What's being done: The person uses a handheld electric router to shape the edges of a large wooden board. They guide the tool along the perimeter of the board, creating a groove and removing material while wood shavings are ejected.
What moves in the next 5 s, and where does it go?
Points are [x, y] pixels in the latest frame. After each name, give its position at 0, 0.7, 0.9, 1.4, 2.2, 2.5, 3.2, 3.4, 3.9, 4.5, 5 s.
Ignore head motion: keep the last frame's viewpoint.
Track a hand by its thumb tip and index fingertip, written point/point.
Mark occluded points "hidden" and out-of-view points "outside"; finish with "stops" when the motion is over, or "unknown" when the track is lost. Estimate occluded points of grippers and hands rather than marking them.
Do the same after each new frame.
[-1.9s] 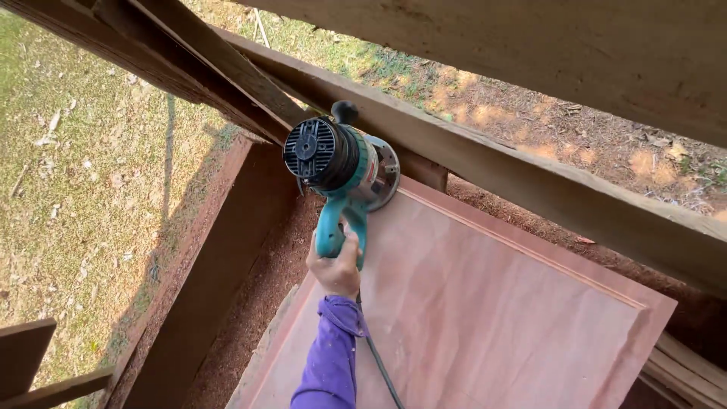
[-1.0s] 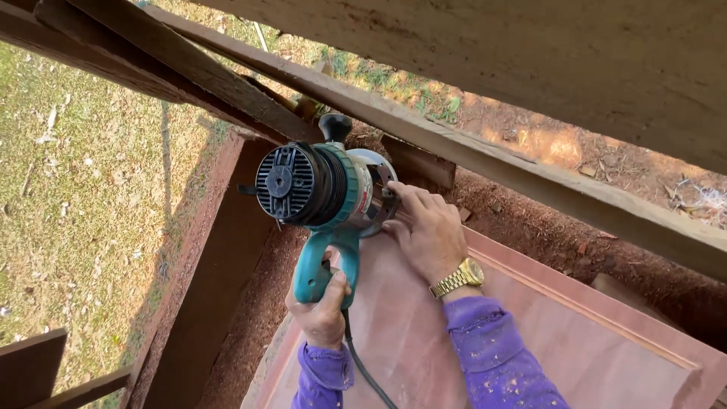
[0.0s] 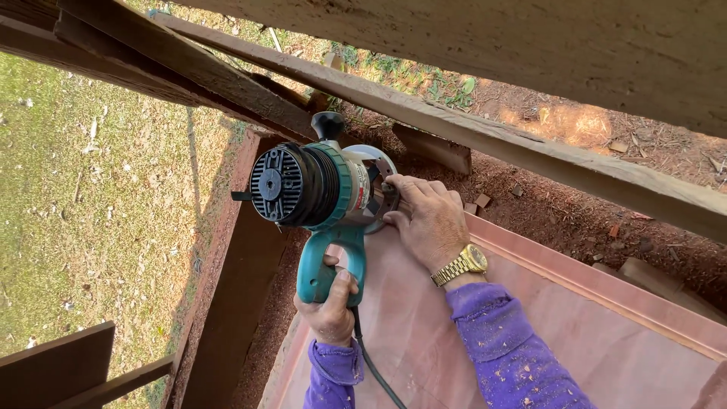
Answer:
teal and black electric router: [319, 194] [321, 200] [321, 196] [322, 195] [315, 204] [312, 210] [302, 238] [298, 249] [295, 266] [281, 298] [264, 331]
left hand: [343, 272]/[340, 267] [344, 276]/[337, 264] [347, 274]/[341, 266] [346, 269]/[342, 265] [339, 280]/[335, 273] [336, 286]/[332, 280] [322, 310]/[318, 302] [319, 321]/[316, 311] [312, 335]/[308, 323] [300, 370]/[293, 358] [289, 396]/[280, 389]
right hand: [387, 215]/[388, 180] [389, 220]/[388, 187] [389, 218]/[390, 185] [391, 215]/[392, 180] [382, 225]/[383, 191] [380, 227]/[380, 197] [374, 237]/[365, 221] [372, 244]/[364, 230] [370, 237]/[371, 225] [361, 259]/[362, 240] [323, 385]/[328, 334]

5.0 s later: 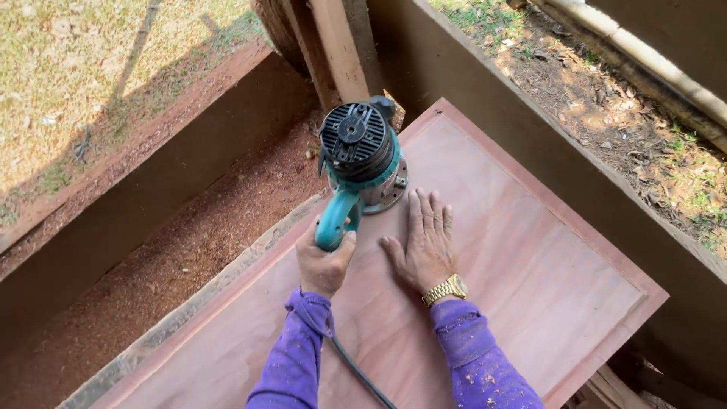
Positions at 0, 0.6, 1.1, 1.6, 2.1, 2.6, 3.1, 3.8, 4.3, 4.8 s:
teal and black electric router: [361, 162] [334, 179] [314, 205] [289, 222] [267, 241] [241, 261] [230, 278] [207, 361] [177, 372] [204, 316]
left hand: [352, 236]/[347, 225] [329, 252]/[320, 251] [311, 280]/[302, 262] [285, 302]/[278, 281] [257, 323]/[250, 309] [230, 344]/[223, 333] [218, 362]/[208, 356] [208, 382]/[198, 372] [187, 362]/[190, 368] [194, 395]/[190, 388]
right hand: [381, 241]/[411, 194] [349, 297]/[384, 249] [348, 311]/[377, 263] [347, 309]/[377, 261] [349, 306]/[376, 259] [346, 306]/[373, 260] [349, 306]/[376, 260] [364, 309]/[392, 291] unknown

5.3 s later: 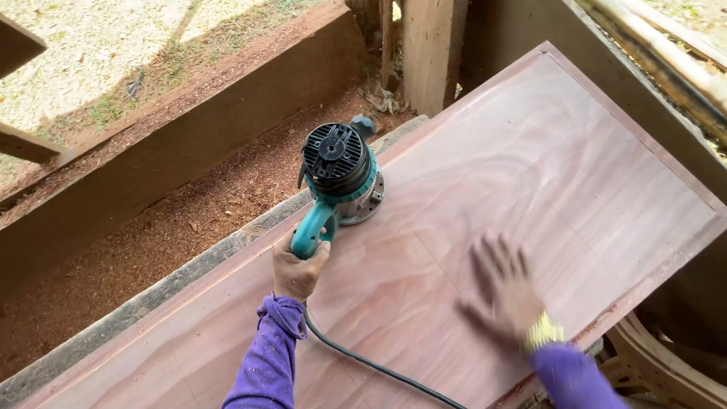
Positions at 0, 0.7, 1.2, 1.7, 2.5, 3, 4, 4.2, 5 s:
teal and black electric router: [341, 176] [322, 188] [311, 191] [283, 204] [252, 226] [222, 244] [184, 268] [175, 274] [150, 290]
left hand: [327, 249]/[324, 239] [310, 260]/[306, 250] [287, 275]/[282, 257] [256, 286]/[249, 267] [232, 302]/[227, 294] [207, 322]/[203, 313] [175, 340]/[164, 344] [167, 346]/[154, 350] [141, 364]/[129, 364]
right hand: [456, 308]/[470, 248] [368, 251]/[376, 217] [336, 243]/[348, 216] [312, 249]/[322, 220] [280, 264]/[294, 233] [254, 280]/[265, 248] [218, 294]/[228, 264] [208, 299]/[218, 268] [184, 313]/[194, 281]

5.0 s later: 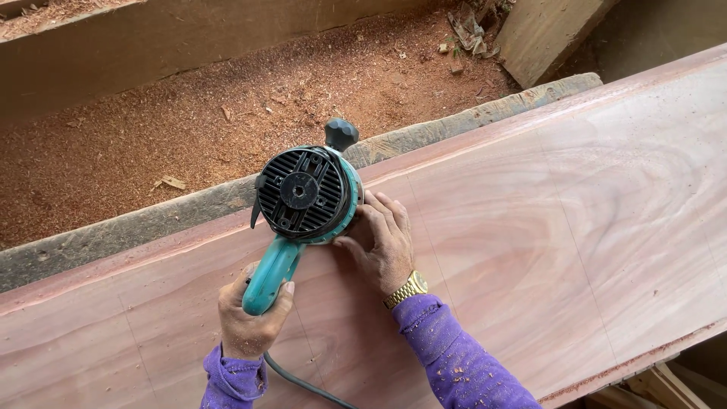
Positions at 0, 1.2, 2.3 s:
teal and black electric router: [304, 203] [266, 209] [263, 220]
left hand: [291, 286]/[281, 285] [250, 294]/[225, 265] [262, 307]/[242, 297]
right hand: [336, 239]/[356, 206] [320, 221]/[316, 203] [327, 236]/[327, 223]

